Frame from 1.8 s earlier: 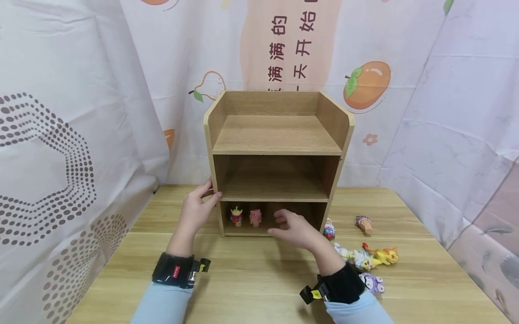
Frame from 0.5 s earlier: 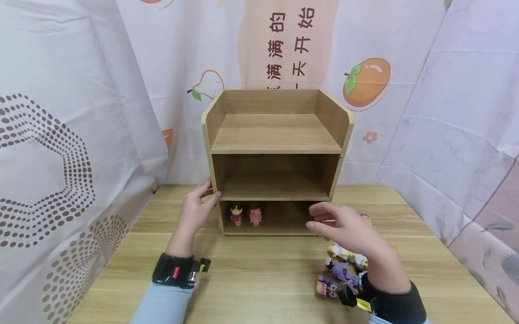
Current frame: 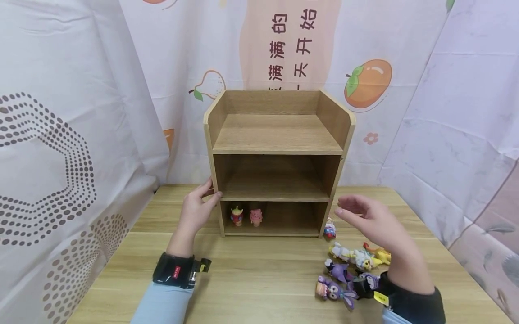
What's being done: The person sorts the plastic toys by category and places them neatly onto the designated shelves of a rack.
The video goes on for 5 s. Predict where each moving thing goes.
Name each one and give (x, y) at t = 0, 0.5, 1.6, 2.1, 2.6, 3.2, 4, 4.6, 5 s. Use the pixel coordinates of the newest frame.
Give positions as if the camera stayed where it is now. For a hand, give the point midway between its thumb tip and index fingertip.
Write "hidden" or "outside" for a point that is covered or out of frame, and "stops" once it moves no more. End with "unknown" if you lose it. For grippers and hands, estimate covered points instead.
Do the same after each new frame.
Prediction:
right hand: (343, 209) (361, 204) (373, 207) (375, 211) (375, 213) (374, 219) (371, 225) (371, 230) (367, 221)

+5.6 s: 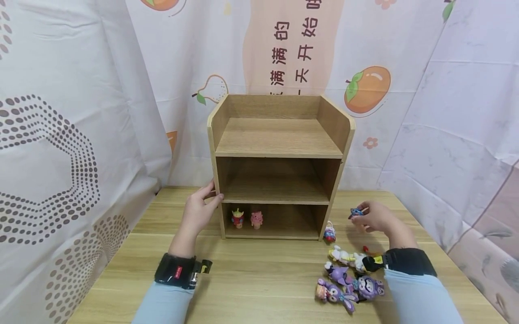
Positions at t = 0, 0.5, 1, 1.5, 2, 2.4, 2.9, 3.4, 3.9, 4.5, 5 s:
blue and pink figurine: (358, 216) (353, 218) (348, 222) (342, 227) (336, 230) (329, 232) (313, 232) (299, 232) (290, 231) (286, 226) (285, 221)
right hand: (362, 218) (355, 219) (350, 222) (342, 228) (337, 230) (330, 233) (315, 232) (301, 231) (291, 229) (287, 225) (287, 220)

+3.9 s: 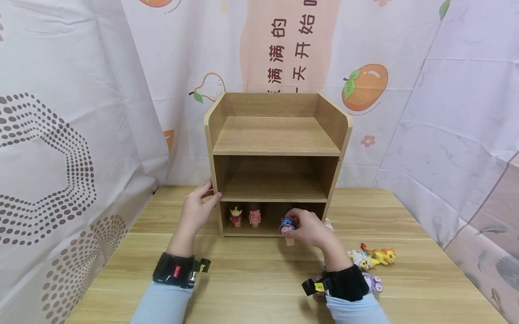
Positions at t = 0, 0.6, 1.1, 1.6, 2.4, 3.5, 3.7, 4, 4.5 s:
blue and pink figurine: (288, 229) (284, 224) (283, 219) (281, 217) (279, 215) stops
right hand: (289, 228) (286, 224) (286, 218) (284, 217) (281, 218) (279, 216) (279, 213) (281, 214) (291, 219)

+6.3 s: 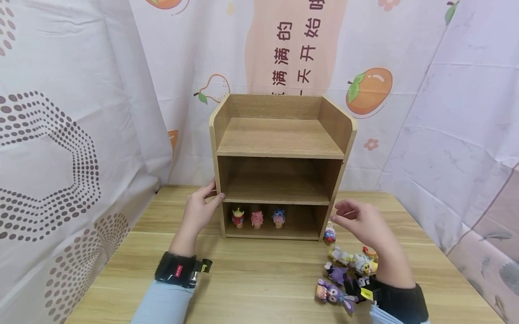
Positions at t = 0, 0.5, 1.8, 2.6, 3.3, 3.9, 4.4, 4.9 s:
right hand: (339, 215) (344, 216) (339, 233) (336, 239) (337, 240) (341, 240) stops

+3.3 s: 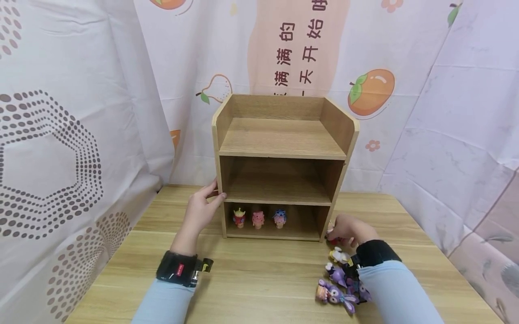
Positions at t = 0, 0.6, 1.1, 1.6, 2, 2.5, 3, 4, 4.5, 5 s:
white, blue and red figurine: (332, 235) (334, 234) (335, 235) (335, 234) (336, 232) (339, 227) (343, 227) (347, 227) (344, 228) (337, 229)
right hand: (338, 241) (342, 241) (342, 240) (343, 240) (347, 239) (346, 234) (347, 230) (350, 230) (347, 231) (340, 231)

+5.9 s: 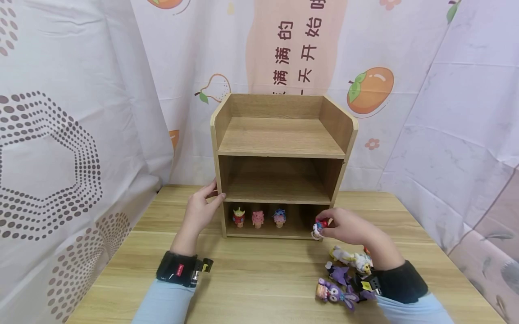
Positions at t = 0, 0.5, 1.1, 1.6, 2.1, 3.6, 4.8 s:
white, blue and red figurine: (319, 229) (312, 229) (304, 226) (302, 223) (300, 221) stops
right hand: (323, 229) (316, 227) (307, 225) (305, 223) (304, 220) (301, 215) (308, 221)

